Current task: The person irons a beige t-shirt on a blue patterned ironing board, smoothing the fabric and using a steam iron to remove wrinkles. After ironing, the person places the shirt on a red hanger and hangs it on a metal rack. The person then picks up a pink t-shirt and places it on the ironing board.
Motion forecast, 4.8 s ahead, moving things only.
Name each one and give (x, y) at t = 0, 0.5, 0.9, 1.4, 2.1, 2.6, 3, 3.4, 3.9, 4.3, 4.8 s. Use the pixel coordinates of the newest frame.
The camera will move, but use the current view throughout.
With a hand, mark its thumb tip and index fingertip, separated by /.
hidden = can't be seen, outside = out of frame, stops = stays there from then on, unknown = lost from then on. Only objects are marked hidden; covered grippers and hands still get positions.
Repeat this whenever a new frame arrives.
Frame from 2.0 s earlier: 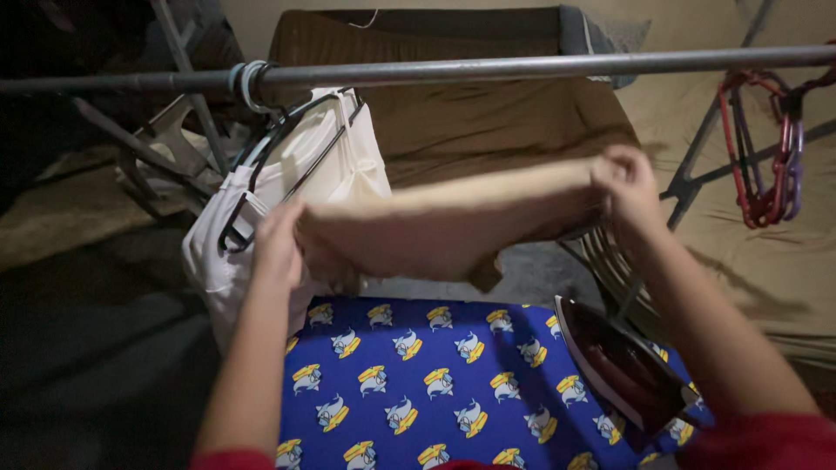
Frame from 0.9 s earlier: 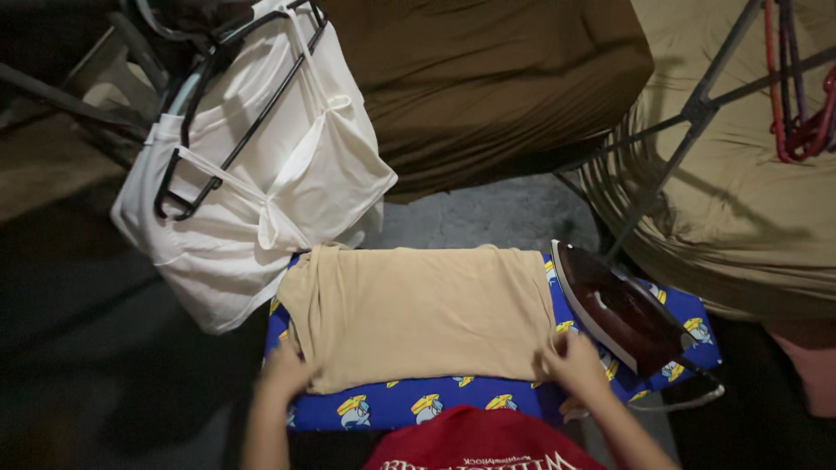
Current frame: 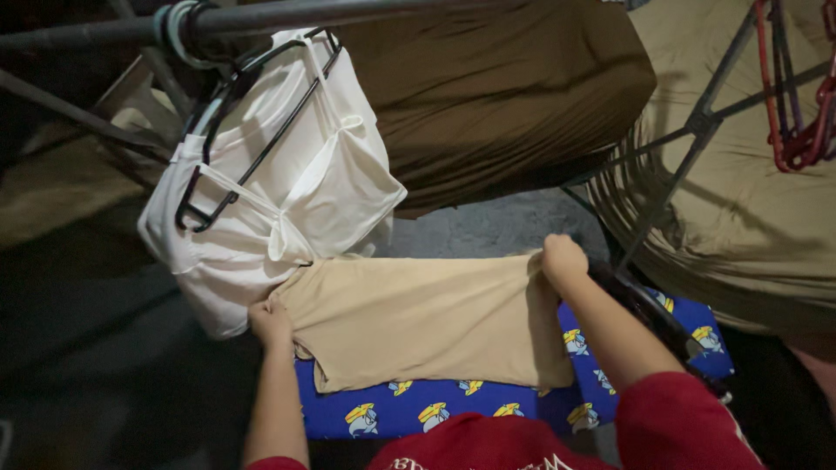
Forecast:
beige t-shirt: (421, 321) (429, 327) (430, 322) (433, 328) (436, 331) (430, 323) (434, 324) (434, 324) (435, 324) (439, 321) (428, 313)
dark red steam iron: (643, 317) (643, 317) (643, 317) (643, 317) (643, 317) (643, 317) (611, 321) (629, 314) (663, 324) stops
left hand: (277, 284)/(280, 300) (341, 361)/(322, 364) (309, 365)/(317, 360) (325, 384)/(299, 375) (338, 279)/(310, 271) (308, 271)/(290, 271) (440, 308)/(439, 281) (566, 403)/(579, 362) (578, 357)/(582, 351) (552, 287)/(561, 279) (561, 280)/(570, 279)
right hand: (546, 252)/(550, 250) (547, 344)/(562, 346) (564, 348)/(566, 357) (566, 378)/(586, 366) (514, 266)/(531, 256) (536, 254)/(534, 249) (574, 269)/(606, 247) (614, 306)/(648, 290) (653, 309)/(678, 304) (586, 345)/(602, 335) (567, 358)/(568, 351)

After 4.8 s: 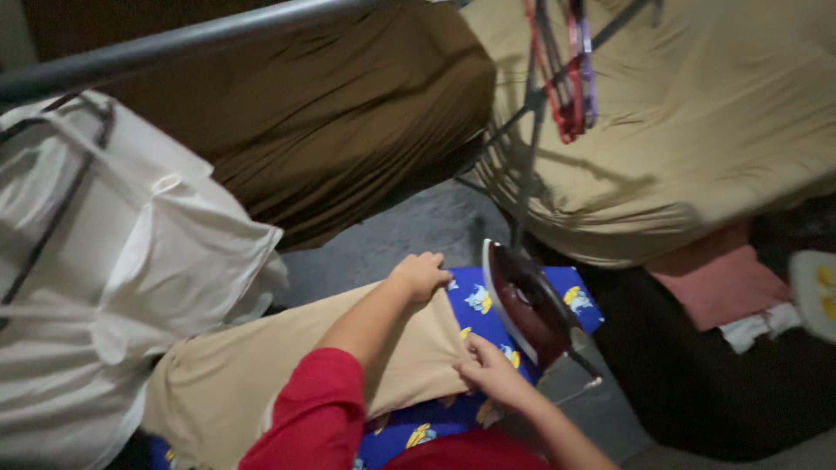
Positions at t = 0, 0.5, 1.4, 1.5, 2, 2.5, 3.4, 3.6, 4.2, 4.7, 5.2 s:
beige t-shirt: (307, 366) (332, 351) (354, 353) (352, 353) (347, 362) (347, 374) (339, 379) (339, 379) (359, 367) (354, 372) (347, 362)
left hand: (439, 287)/(448, 283) (437, 243)/(441, 242) (335, 382)/(312, 351) (299, 402)/(267, 380) (262, 450)/(264, 443) outside (326, 361)/(304, 324) (257, 360)/(228, 331) (153, 372)/(143, 366) (186, 440)/(166, 456) (174, 449)/(172, 461)
right hand: (456, 367)/(457, 358) (485, 363)/(492, 357) (391, 360)/(394, 320) (394, 361)/(395, 317) (466, 398)/(451, 378) (494, 424)/(467, 401) (363, 362)/(364, 316) (416, 333)/(425, 292) (437, 329)/(448, 289) stops

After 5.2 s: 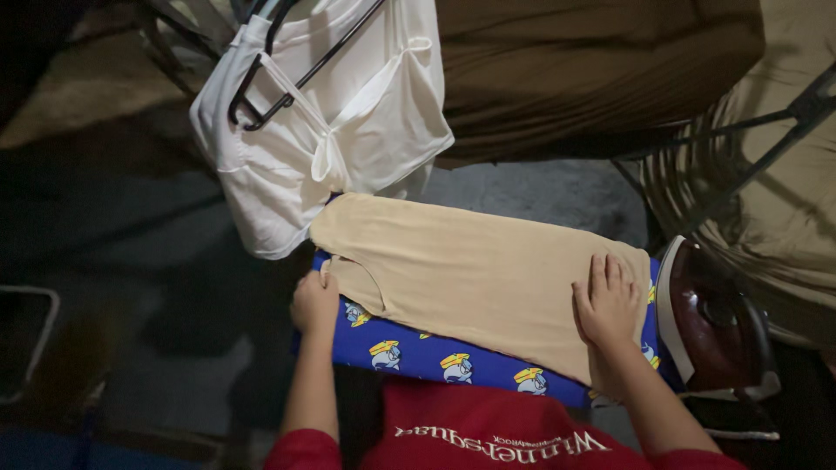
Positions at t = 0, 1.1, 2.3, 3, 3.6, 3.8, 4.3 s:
dark red steam iron: (713, 321) (713, 321) (503, 275) (512, 281) (653, 291) (674, 291) (593, 260)
left hand: (328, 275)/(322, 283) (435, 251)/(425, 224) (418, 266)/(400, 240) (411, 266)/(382, 238) (544, 321)/(550, 275) (497, 295)/(481, 251) (380, 263)/(347, 239)
right hand: (577, 285)/(598, 257) (630, 304)/(677, 280) (494, 268)/(512, 247) (502, 268)/(516, 250) (657, 267)/(687, 281) (681, 268)/(709, 279) (598, 253)/(627, 232)

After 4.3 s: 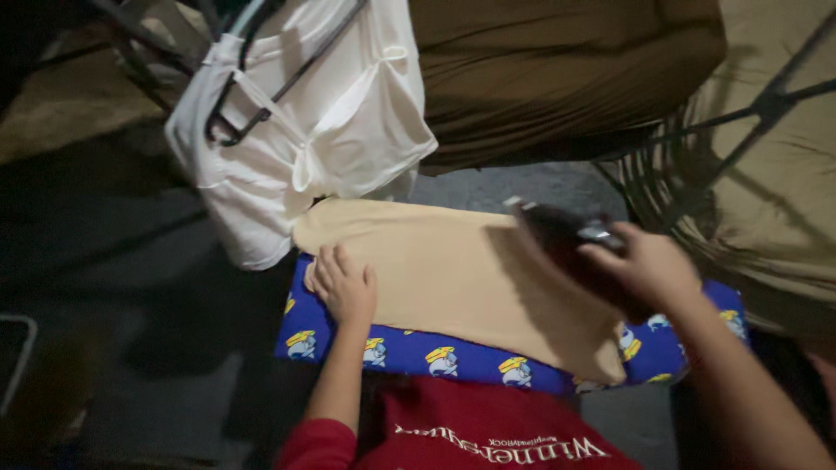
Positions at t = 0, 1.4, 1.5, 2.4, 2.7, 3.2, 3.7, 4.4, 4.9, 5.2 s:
dark red steam iron: (580, 258) (589, 267) (611, 275) (515, 287) (497, 298) (605, 337) (616, 284) (561, 309) (490, 290) (580, 316)
left hand: (371, 269)/(337, 247) (434, 264)/(426, 238) (467, 279)/(455, 244) (395, 246)/(364, 222) (406, 248)/(395, 219) (443, 262)/(428, 231) (507, 308)/(492, 262) (398, 263)/(376, 235) (395, 263)/(375, 235) (411, 269)/(386, 239)
right hand: (585, 252)/(611, 230) (591, 246)/(623, 254) (614, 253)/(647, 260) (507, 288)/(513, 258) (493, 305)/(501, 278) (617, 346)/(636, 331) (615, 263)/(646, 269) (563, 313)/(565, 281) (480, 291)/(499, 274) (575, 302)/(599, 299)

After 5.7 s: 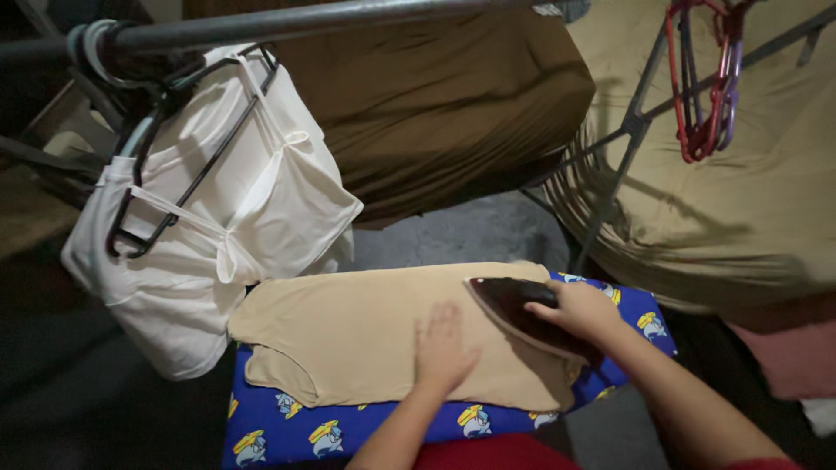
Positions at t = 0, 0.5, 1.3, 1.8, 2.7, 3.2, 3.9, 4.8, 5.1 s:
dark red steam iron: (533, 317) (423, 312) (423, 348) (357, 327) (367, 307) (480, 314) (382, 301) (424, 303) (376, 297)
left hand: (479, 347)/(454, 306) (337, 323)/(312, 302) (304, 316)/(287, 295) (298, 321)/(288, 301) (323, 319)/(315, 300) (344, 318)/(328, 297) (346, 314)/(330, 297) (341, 315)/(325, 297) (342, 315)/(319, 298)
right hand: (529, 309)/(551, 300) (405, 315)/(418, 293) (409, 340)/(426, 321) (338, 319)/(354, 299) (346, 294)/(370, 280) (466, 303)/(485, 293) (363, 294)/(385, 280) (404, 298)/(424, 283) (357, 294)/(382, 280)

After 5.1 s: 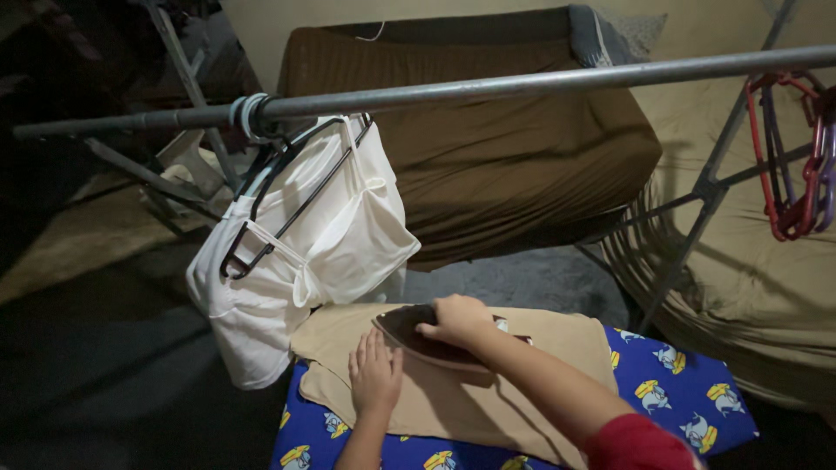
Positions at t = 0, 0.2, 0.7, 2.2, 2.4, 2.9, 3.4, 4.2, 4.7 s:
dark red steam iron: (436, 337) (471, 353) (532, 393) (461, 403) (459, 403) (574, 396) (465, 332) (590, 360) (682, 397)
left hand: (399, 351)/(378, 331) (401, 353)/(378, 332) (392, 355)/(378, 331) (389, 352)/(377, 326) (379, 348)/(375, 326) (391, 349)/(370, 327) (389, 351)/(369, 327) (391, 346)/(368, 321) (455, 349)/(429, 316)
right hand: (419, 331)/(443, 321) (455, 343)/(475, 331) (529, 398)/(533, 370) (449, 408)/(464, 382) (447, 404)/(456, 376) (569, 384)/(589, 371) (451, 321)/(471, 310) (586, 343)/(616, 347) (682, 372)/(711, 378)

